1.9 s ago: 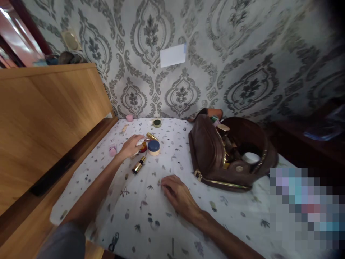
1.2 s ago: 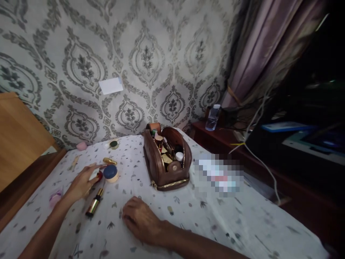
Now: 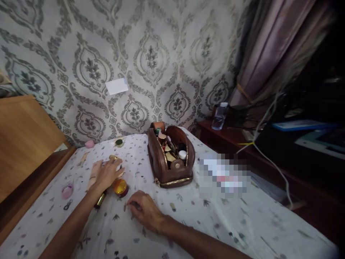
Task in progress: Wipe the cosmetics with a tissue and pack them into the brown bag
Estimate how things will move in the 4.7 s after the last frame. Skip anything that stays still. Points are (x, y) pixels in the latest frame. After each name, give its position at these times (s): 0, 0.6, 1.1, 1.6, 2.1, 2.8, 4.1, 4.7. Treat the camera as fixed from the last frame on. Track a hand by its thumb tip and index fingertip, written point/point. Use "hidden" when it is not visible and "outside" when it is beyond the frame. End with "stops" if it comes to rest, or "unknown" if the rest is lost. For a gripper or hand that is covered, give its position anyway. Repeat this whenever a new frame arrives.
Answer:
white tissue: (119, 168) (130, 199) (113, 223) (123, 227) (125, 228) (126, 228) (125, 210) (124, 212)
cream jar with blue lid: (119, 171) (136, 199) (131, 206) (134, 198) (136, 210) (134, 196) stops
left hand: (121, 168)/(121, 162) (135, 200)/(138, 185) (130, 185)/(136, 193) (121, 194)/(131, 184) (137, 207)/(143, 205) (124, 194)/(132, 182) (112, 188)/(126, 183) (122, 197)/(128, 187)
right hand: (131, 207)/(126, 207) (126, 213)/(128, 189) (123, 227)/(127, 197) (124, 215)/(131, 195) (125, 231)/(127, 218) (125, 215)/(131, 195) (122, 215)/(130, 191) (126, 212)/(129, 194)

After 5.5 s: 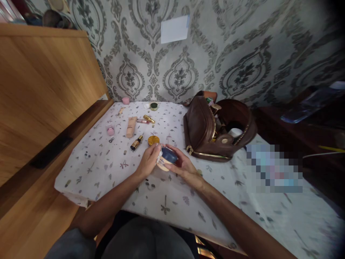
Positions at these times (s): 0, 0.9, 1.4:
right hand: (166, 164)/(165, 145) (165, 171)/(162, 149) (164, 166)/(169, 150)

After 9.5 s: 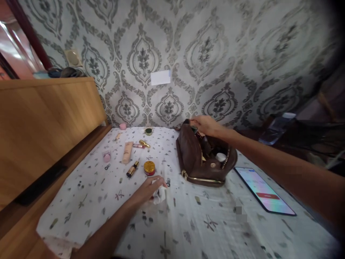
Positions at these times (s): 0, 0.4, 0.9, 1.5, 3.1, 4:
white tissue: (160, 194) (136, 172) (125, 154) hidden hidden (138, 142)
pink round jar: (123, 126) (123, 126) (123, 126) (123, 126) hidden (148, 139)
left hand: (163, 177)/(166, 188) (138, 159)/(140, 165) (130, 155)/(124, 154) (125, 148)/(122, 147) (129, 125)/(126, 124) (146, 137)/(149, 135)

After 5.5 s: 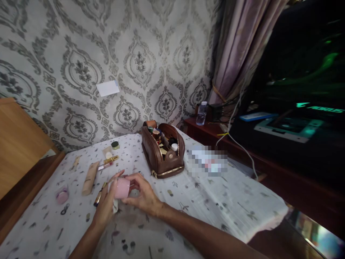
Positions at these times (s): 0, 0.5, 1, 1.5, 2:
white tissue: (115, 201) (118, 192) (126, 203) (119, 186) (116, 202)
pink round jar: (122, 189) (126, 188) (133, 195) (122, 193) (118, 190)
left hand: (119, 180)/(123, 174) (124, 185)/(124, 173) (131, 198)/(136, 182) (117, 181)/(121, 173) (114, 181)/(121, 174)
right hand: (120, 204)/(125, 181) (122, 201)/(125, 182) (122, 205)/(123, 188) (118, 206)/(122, 183) (118, 199)/(122, 179)

